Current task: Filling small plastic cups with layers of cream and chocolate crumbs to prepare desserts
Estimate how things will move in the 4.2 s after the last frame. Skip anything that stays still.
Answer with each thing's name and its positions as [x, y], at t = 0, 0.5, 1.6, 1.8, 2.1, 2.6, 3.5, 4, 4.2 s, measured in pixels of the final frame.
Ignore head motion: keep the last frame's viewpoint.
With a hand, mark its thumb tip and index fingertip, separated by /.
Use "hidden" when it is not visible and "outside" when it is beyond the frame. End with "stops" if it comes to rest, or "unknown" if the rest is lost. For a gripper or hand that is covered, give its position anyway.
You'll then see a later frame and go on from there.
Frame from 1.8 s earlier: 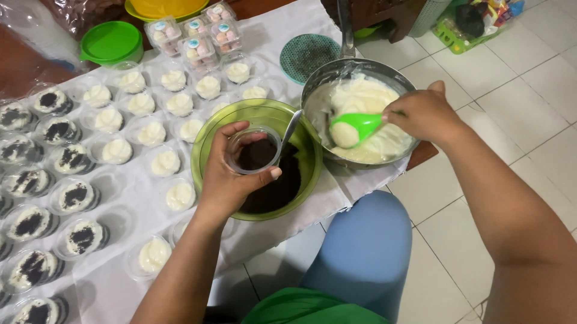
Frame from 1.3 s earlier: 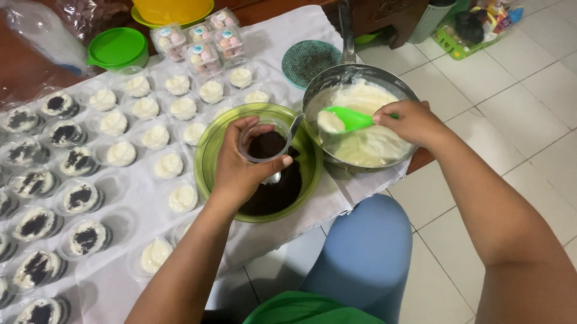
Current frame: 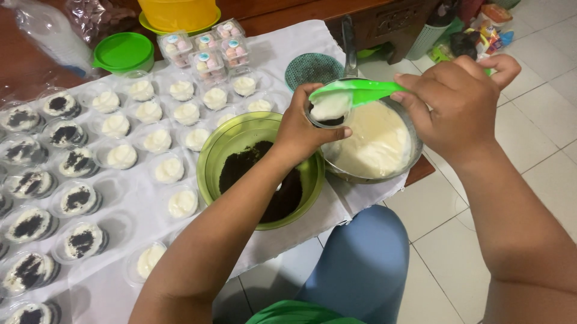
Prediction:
green plastic ladle: [383, 89] [358, 94] [348, 97] [349, 98] [383, 84] [396, 127] [381, 154] [328, 207] [328, 207]
metal spoon: [290, 152] [290, 152] [290, 152] [290, 152] [290, 152] [290, 152] [290, 152] [262, 177] [258, 174]
clear plastic dessert cup: [328, 110] [322, 113] [316, 116] [313, 116] [308, 112] [296, 119] [237, 138] [205, 162] [201, 165]
left hand: [348, 134]/[321, 89] [342, 132]/[317, 95] [336, 137]/[311, 95] [330, 125]/[308, 96] [329, 134]/[301, 91] [324, 142]/[283, 93] [263, 153]/[222, 117] [233, 175]/[191, 142] [228, 177]/[186, 144]
right hand: [406, 98]/[405, 91] [388, 98]/[393, 94] [388, 107]/[396, 100] [389, 107]/[397, 101] [416, 103]/[424, 93] [420, 126]/[428, 133] [409, 158]/[408, 153] [290, 151]/[288, 157] [293, 151]/[289, 156]

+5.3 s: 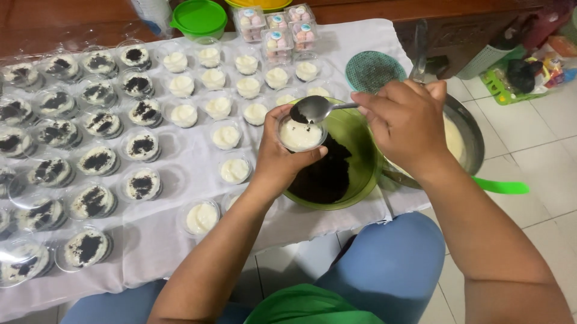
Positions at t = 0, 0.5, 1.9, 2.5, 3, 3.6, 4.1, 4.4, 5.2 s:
metal spoon: [335, 106] [333, 119] [330, 165] [343, 121] [351, 117] [368, 110] [342, 161] [381, 140] [381, 140]
clear plastic dessert cup: [301, 132] [300, 130] [285, 130] [307, 138] [305, 138] [296, 136] [266, 151] [235, 166] [145, 228]
left hand: [323, 151]/[290, 107] [321, 148]/[290, 106] [307, 147]/[272, 107] [327, 159]/[298, 113] [325, 157]/[295, 113] [317, 155]/[285, 112] [291, 173]/[257, 124] [263, 186]/[223, 138] outside/[30, 196]
right hand: [365, 110]/[356, 103] [363, 119]/[356, 113] [348, 163]/[348, 161] [372, 123]/[372, 119] [378, 123]/[378, 117] [387, 123]/[388, 113] [346, 150]/[345, 146] [262, 148]/[258, 142] [151, 209]/[157, 207]

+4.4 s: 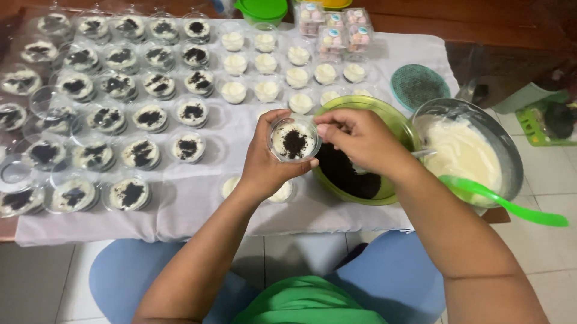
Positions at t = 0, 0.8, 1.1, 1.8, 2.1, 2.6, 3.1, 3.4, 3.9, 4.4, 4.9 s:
metal spoon: [422, 153] [422, 153] [422, 153] [422, 153] [422, 153] [422, 153] [369, 162] [348, 129] [365, 154] [387, 142] [374, 131]
clear plastic dessert cup: [294, 140] [189, 185] [184, 188] stops
clear plastic dessert cup: [232, 188] [232, 188] [232, 188] [237, 185] [239, 177] [283, 160] [303, 169] [305, 170] [306, 169] [317, 151] [352, 141]
left hand: [316, 164]/[286, 113] [74, 158]/[100, 132] [63, 161]/[96, 133] [125, 164]/[128, 141] [169, 167]/[159, 137] [300, 186]/[288, 139] [326, 192]/[309, 148] [328, 194]/[311, 148] [327, 193]/[316, 144] [339, 173]/[321, 136] [372, 167]/[359, 123]
right hand: [321, 129]/[316, 124] [196, 169]/[201, 169] [191, 174]/[195, 172] [238, 211]/[229, 168] [238, 199]/[234, 155] [308, 173]/[314, 130] [403, 160]/[398, 162] [379, 129]/[375, 125] [392, 156]/[389, 152] [415, 148]/[414, 142] [409, 141]/[421, 143]

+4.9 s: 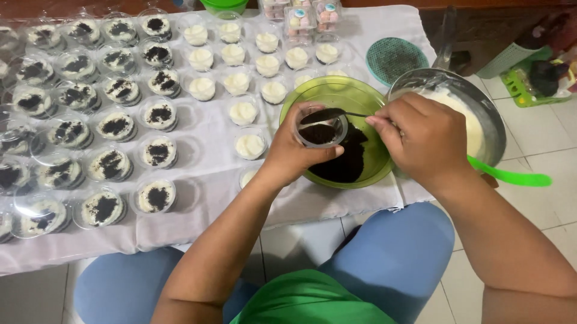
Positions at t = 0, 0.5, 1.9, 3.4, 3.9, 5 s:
green plastic ladle: [491, 171] [491, 171] [491, 171] [491, 171] [481, 156] [488, 132]
metal spoon: [347, 113] [362, 130] [344, 136] [385, 116] [374, 126] [374, 126]
clear plastic dessert cup: [321, 127] [333, 137] [313, 138] [295, 127] [313, 126] [324, 132]
left hand: [339, 151]/[322, 108] [344, 163]/[328, 112] [334, 156]/[280, 107] [322, 143]/[290, 107] [339, 150]/[319, 106] [352, 156]/[335, 111]
right hand: [371, 120]/[383, 121] [390, 131]/[397, 127] [367, 139]/[373, 139] [409, 117]/[414, 114] [475, 153]/[480, 150] [489, 149]/[480, 148]

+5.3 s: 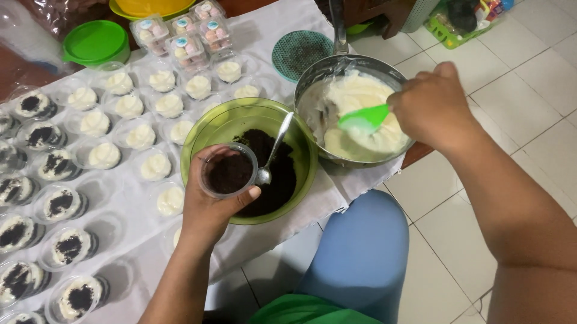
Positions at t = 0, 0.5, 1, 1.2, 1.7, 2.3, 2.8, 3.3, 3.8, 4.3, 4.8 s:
green plastic ladle: [374, 115] [352, 124] [352, 119] [372, 103] [408, 96] [420, 70] [382, 85] [355, 88] [358, 87] [372, 79] [418, 78]
clear plastic dessert cup: [228, 171] [230, 172] [229, 173] [230, 172] [246, 170] [312, 115] [324, 117] [313, 117] [314, 121] [317, 119] [294, 122]
left hand: [257, 191]/[225, 149] [258, 192]/[226, 150] [259, 195]/[227, 151] [260, 194]/[228, 149] [275, 193]/[242, 146] [335, 141]/[308, 94] [348, 139]/[324, 81] [335, 136]/[316, 92] [338, 144]/[309, 93] [338, 139]/[317, 108] [325, 148]/[289, 99]
right hand: [397, 115]/[395, 121] [374, 109]/[373, 113] [366, 118]/[368, 121] [387, 103]/[388, 105] [424, 99]/[426, 100] [442, 74]/[443, 75] [409, 75]/[412, 76] [389, 81]/[397, 80] [390, 81]/[396, 78] [406, 79]/[403, 80] [447, 80]/[454, 79]

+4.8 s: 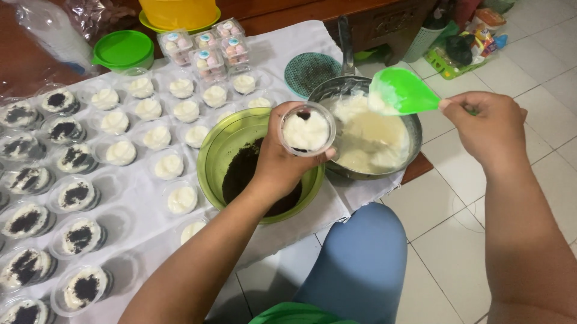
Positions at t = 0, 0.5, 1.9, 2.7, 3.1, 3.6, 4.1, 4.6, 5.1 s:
green plastic ladle: [419, 97] [400, 90] [367, 106] [362, 108] [362, 108] [368, 107] [402, 129] [405, 150] [405, 150]
metal spoon: [288, 148] [288, 148] [288, 148] [288, 148] [288, 148] [288, 148] [288, 148] [288, 148] [271, 164]
clear plastic dessert cup: [307, 130] [316, 137] [315, 139] [315, 142] [314, 142] [314, 145] [299, 150] [250, 165] [211, 180]
left hand: [334, 155]/[304, 109] [338, 158]/[314, 118] [336, 159]/[308, 117] [336, 162]/[311, 121] [336, 162]/[310, 122] [336, 165]/[312, 124] [324, 177]/[296, 129] [274, 179]/[240, 145] [241, 196]/[203, 157]
right hand: [443, 103]/[450, 103] [426, 100]/[425, 100] [388, 112]/[395, 115] [386, 114]/[385, 118] [384, 118]/[383, 121] [391, 113]/[391, 113] [421, 130]/[429, 134] [330, 148]/[331, 147] [295, 152]/[292, 155]

